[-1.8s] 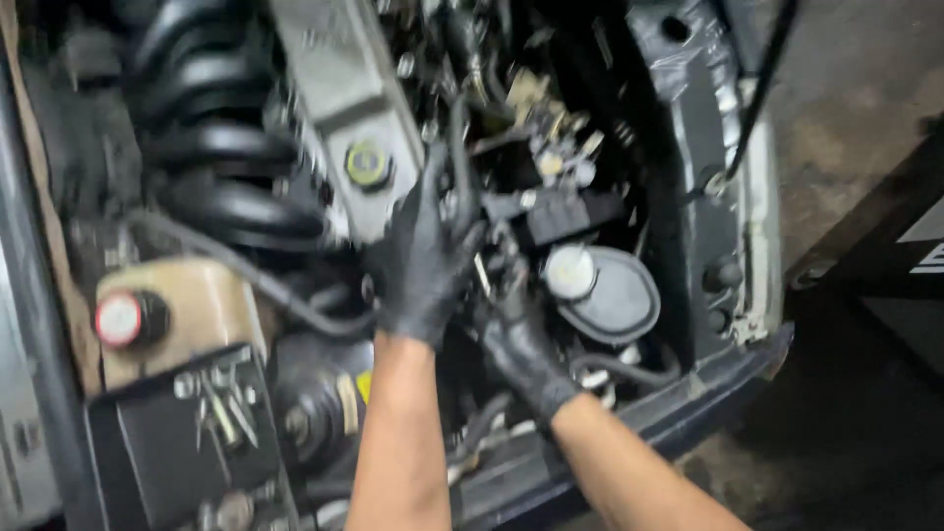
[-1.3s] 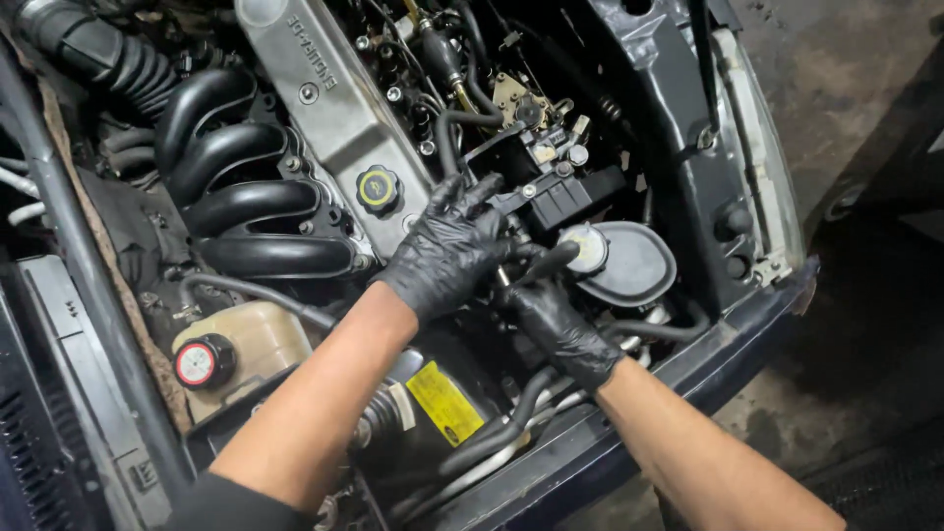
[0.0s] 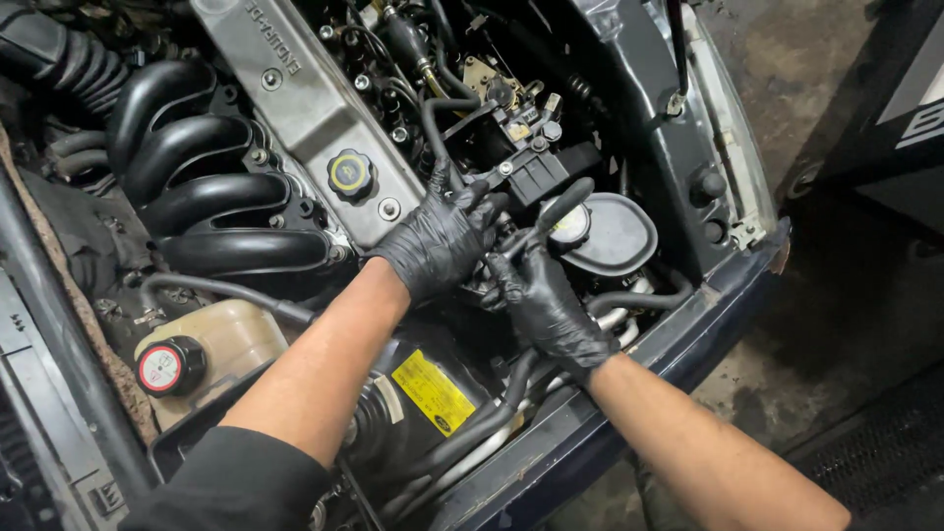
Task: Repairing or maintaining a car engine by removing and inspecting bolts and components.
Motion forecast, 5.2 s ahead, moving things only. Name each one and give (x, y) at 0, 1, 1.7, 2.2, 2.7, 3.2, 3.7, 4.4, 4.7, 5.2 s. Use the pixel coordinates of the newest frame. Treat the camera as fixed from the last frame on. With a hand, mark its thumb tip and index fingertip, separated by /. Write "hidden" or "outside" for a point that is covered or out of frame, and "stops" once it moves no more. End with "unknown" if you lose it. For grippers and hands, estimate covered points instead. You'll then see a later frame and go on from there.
ratchet wrench with dark green handle: (540, 229) (540, 230) (542, 214) (527, 230) (533, 224) (505, 242) (488, 275) (542, 230) (464, 287) (455, 295)
long black rubber coolant hose: (441, 159) (444, 153) (445, 152) (430, 147) (441, 176) (452, 183) stops
left hand: (484, 250)/(502, 222) (491, 255)/(490, 221) (486, 248)/(491, 223) (454, 221)/(464, 149) (453, 201)/(443, 121) (464, 221)/(446, 120) (463, 223)/(444, 125) stops
right hand: (489, 265)/(498, 245) (495, 251)/(480, 264) (494, 258)/(482, 255) (493, 249)/(490, 262) (491, 251)/(480, 258) (484, 257)/(475, 257) (481, 276)/(467, 263) (487, 253)/(478, 250) (483, 272)/(471, 261) (485, 271)/(473, 265)

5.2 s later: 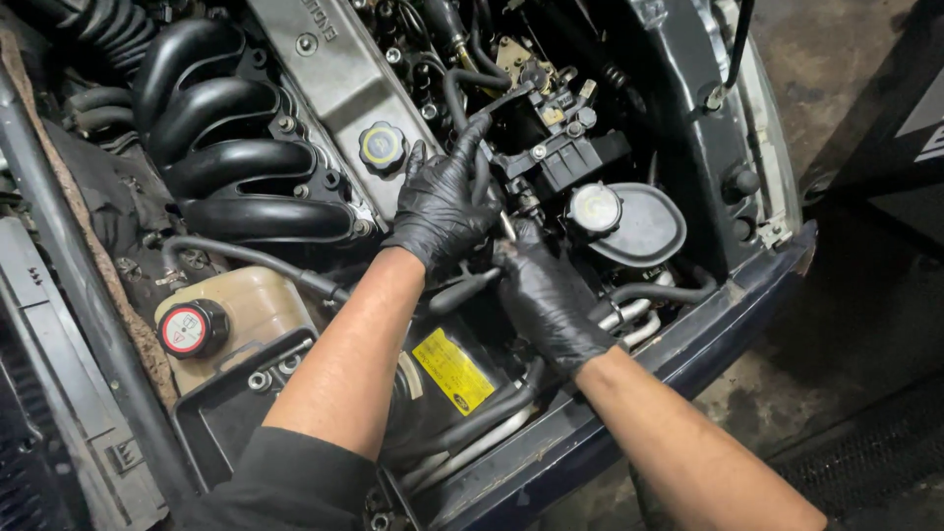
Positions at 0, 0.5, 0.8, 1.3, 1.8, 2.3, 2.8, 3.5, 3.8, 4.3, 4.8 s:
ratchet wrench with dark green handle: (478, 283) (516, 273) (522, 215) (527, 189) (502, 198) (500, 197) (564, 221) (564, 209) (499, 259) (535, 238) (568, 219)
long black rubber coolant hose: (481, 174) (465, 164) (464, 163) (474, 162) (476, 168) (473, 169) stops
left hand: (490, 211)/(483, 114) (480, 178)/(469, 101) (476, 179)/(470, 102) (483, 181)/(477, 103) (492, 184)/(481, 113) (491, 181)/(478, 109) (485, 185)/(475, 113) (492, 192)/(477, 115) (494, 200)/(474, 116) stops
right hand: (509, 262)/(498, 255) (506, 257)/(502, 253) (503, 228)/(509, 214) (500, 208)/(513, 209) (501, 206)/(515, 191) (507, 213)/(517, 205) (506, 234)/(503, 228) (508, 220)/(507, 222) (512, 232)/(514, 218) (505, 228)/(506, 230) (505, 224)/(499, 246)

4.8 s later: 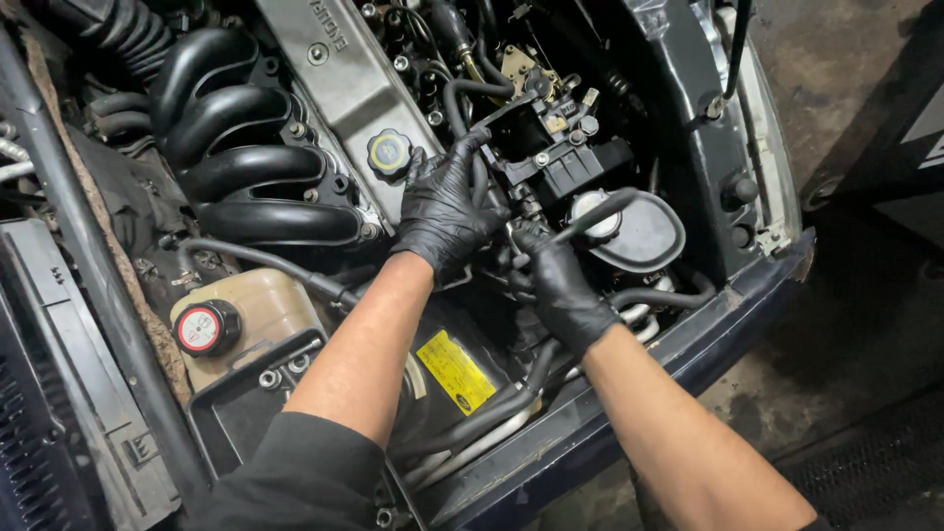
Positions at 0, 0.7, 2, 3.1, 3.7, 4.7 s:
ratchet wrench with dark green handle: (578, 226) (491, 286) (568, 230) (518, 252) (521, 241) (538, 241)
left hand: (503, 214)/(486, 133) (509, 218)/(483, 133) (498, 214)/(481, 137) (496, 197)/(482, 135) stops
right hand: (515, 231)/(509, 252) (514, 239)/(516, 217) (515, 231)/(509, 233) (520, 236)/(516, 251) (514, 236)/(513, 216) (510, 236)/(512, 210)

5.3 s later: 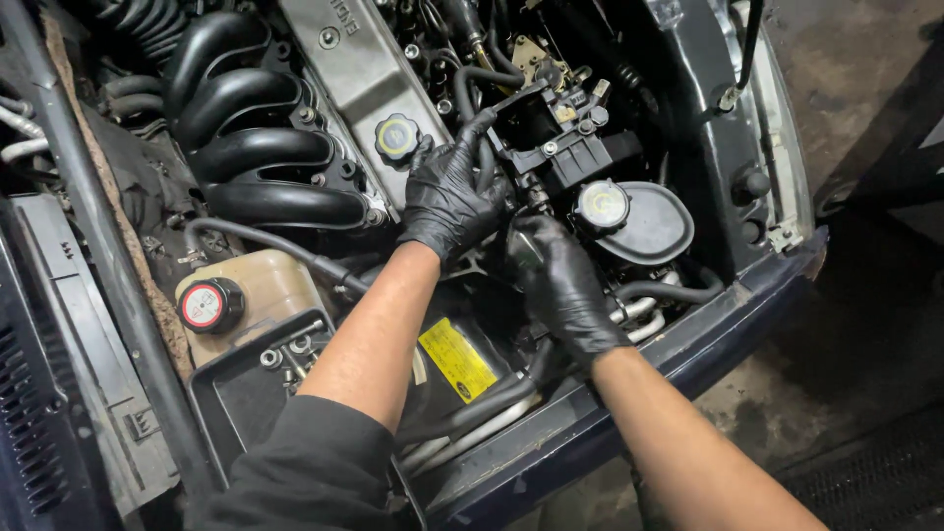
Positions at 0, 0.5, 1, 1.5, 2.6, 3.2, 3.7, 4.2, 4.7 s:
ratchet wrench with dark green handle: (525, 251) (495, 206) (562, 371) (567, 437) (561, 451) (567, 438) (568, 443) (565, 436) (563, 444)
long black rubber coolant hose: (485, 165) (516, 204) stops
left hand: (502, 182)/(491, 110) (522, 218)/(524, 201) (580, 367)/(575, 341) (598, 437)/(569, 395) (565, 446)/(557, 437) (569, 434)/(564, 421) (561, 440)/(558, 429) (560, 432)/(555, 420) (557, 439)/(553, 428)
right hand: (529, 249)/(523, 225) (528, 277)/(523, 244) (517, 199)/(505, 201) (516, 214)/(516, 203) (527, 199)/(535, 195) (525, 186)/(507, 187) (520, 188)/(501, 185) (509, 196)/(505, 178) (506, 210)/(523, 190)

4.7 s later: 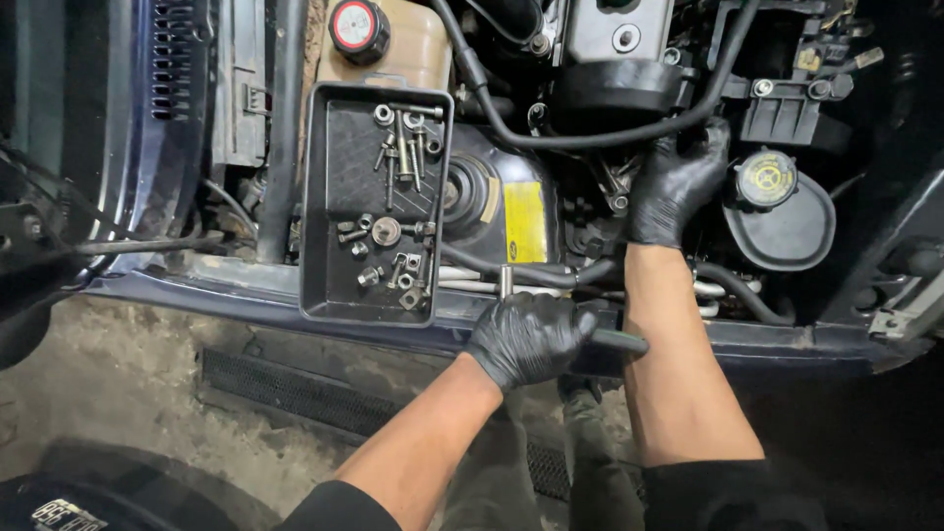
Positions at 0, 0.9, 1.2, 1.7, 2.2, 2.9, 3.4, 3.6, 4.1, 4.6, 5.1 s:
right hand: (664, 117)/(694, 106) (664, 119)/(690, 118) (666, 122)/(699, 113) (673, 125)/(699, 118) (674, 120)/(705, 116) (677, 119)/(712, 110) (674, 120)/(686, 111) (685, 122)/(684, 110) (684, 118)/(673, 101) (680, 116)/(667, 102) (688, 116)/(664, 106)

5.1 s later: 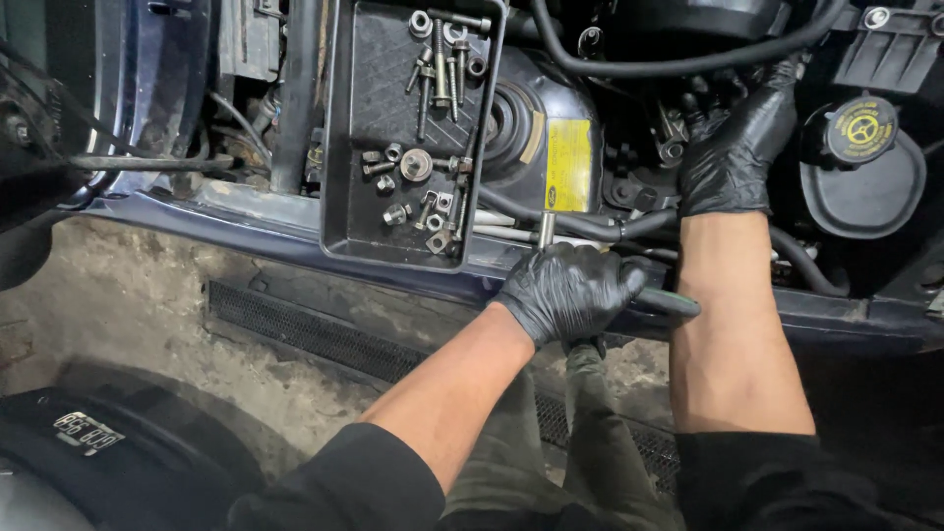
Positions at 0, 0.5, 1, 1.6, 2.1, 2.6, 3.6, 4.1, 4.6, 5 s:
right hand: (787, 51)/(756, 38) (788, 55)/(756, 44) (783, 55)/(751, 52) (787, 57)/(753, 43) (788, 58)/(755, 41) (785, 70)/(759, 60) (796, 64)/(764, 45) (788, 61)/(767, 46) (784, 63)/(768, 44) (773, 92)/(764, 77)

